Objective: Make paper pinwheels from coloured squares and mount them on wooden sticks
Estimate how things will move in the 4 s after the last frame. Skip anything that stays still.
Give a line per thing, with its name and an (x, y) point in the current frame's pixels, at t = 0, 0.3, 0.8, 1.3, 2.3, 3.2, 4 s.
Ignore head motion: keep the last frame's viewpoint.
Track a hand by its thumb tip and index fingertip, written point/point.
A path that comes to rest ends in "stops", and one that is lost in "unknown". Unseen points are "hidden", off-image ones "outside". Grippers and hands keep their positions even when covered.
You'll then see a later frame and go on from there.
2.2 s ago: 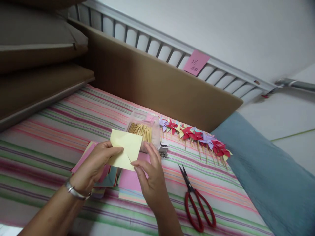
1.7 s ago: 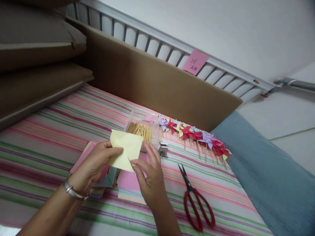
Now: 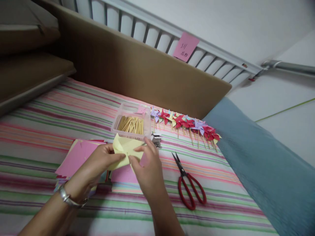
yellow paper square (pinwheel): (127, 151) (130, 164) (132, 171) (134, 158) (111, 143) (125, 152) (127, 153)
left hand: (129, 156)/(129, 151) (130, 168)/(134, 168) (133, 173)/(133, 175) (136, 161)/(136, 155) (114, 143)/(110, 146) (130, 153)/(130, 149) (133, 156)/(132, 150)
right hand: (135, 156)/(135, 150) (139, 166)/(139, 142) (136, 172)/(130, 148) (135, 156)/(139, 141) (130, 157)/(122, 156) (131, 155)/(128, 157) (133, 155)/(131, 157)

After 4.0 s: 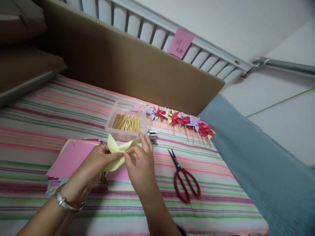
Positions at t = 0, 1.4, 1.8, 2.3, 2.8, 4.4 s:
yellow paper square (pinwheel): (121, 151) (130, 154) (126, 153) (102, 143) (106, 145) (122, 152)
left hand: (128, 154)/(126, 149) (133, 153)/(134, 146) (129, 152)/(130, 146) (106, 142)/(106, 142) (110, 144)/(110, 143) (130, 152)/(132, 145)
right hand: (128, 153)/(126, 155) (133, 153)/(143, 133) (128, 153)/(137, 135) (124, 158)/(116, 153) (122, 159)/(115, 157) (130, 152)/(126, 154)

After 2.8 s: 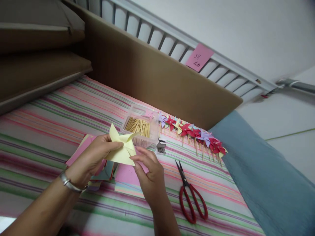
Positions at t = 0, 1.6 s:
yellow paper square (pinwheel): (123, 145) (136, 155)
left hand: (127, 145)/(126, 144) (145, 156)/(146, 150)
right hand: (136, 161)/(129, 159) (143, 156)/(139, 157)

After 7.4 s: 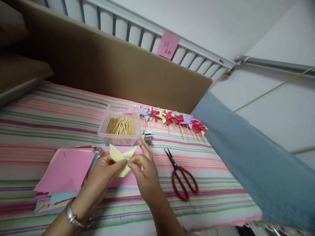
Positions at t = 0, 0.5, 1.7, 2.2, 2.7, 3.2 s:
left hand: (130, 158)/(131, 153) (129, 159)/(130, 158) (131, 164)/(132, 161) (132, 164)/(132, 161) (131, 163)/(132, 157) (130, 161)/(129, 161)
right hand: (130, 163)/(127, 164) (131, 163)/(130, 165) (132, 164)/(134, 167) (132, 165)/(134, 167) (133, 164)/(133, 158) (137, 161)/(153, 139)

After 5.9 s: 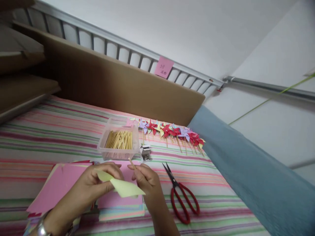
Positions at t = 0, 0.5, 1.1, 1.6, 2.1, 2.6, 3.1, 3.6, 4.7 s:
wooden stick: (137, 175) (137, 177) (134, 177) stops
left hand: (121, 182)/(121, 186) (119, 180)/(123, 182) (118, 176)/(121, 177) stops
right hand: (135, 169)/(127, 166) (136, 167)/(125, 167) (131, 172)/(127, 173) (128, 175)/(125, 174) stops

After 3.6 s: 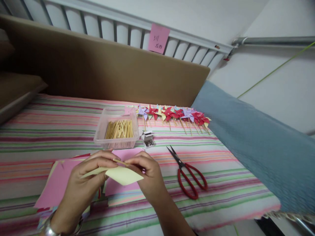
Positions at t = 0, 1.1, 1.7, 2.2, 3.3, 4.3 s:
left hand: (115, 167)/(118, 168) (116, 168)/(118, 168) (115, 168)/(117, 169) (115, 168)/(117, 169) (114, 169)/(113, 168) (113, 174)/(116, 173)

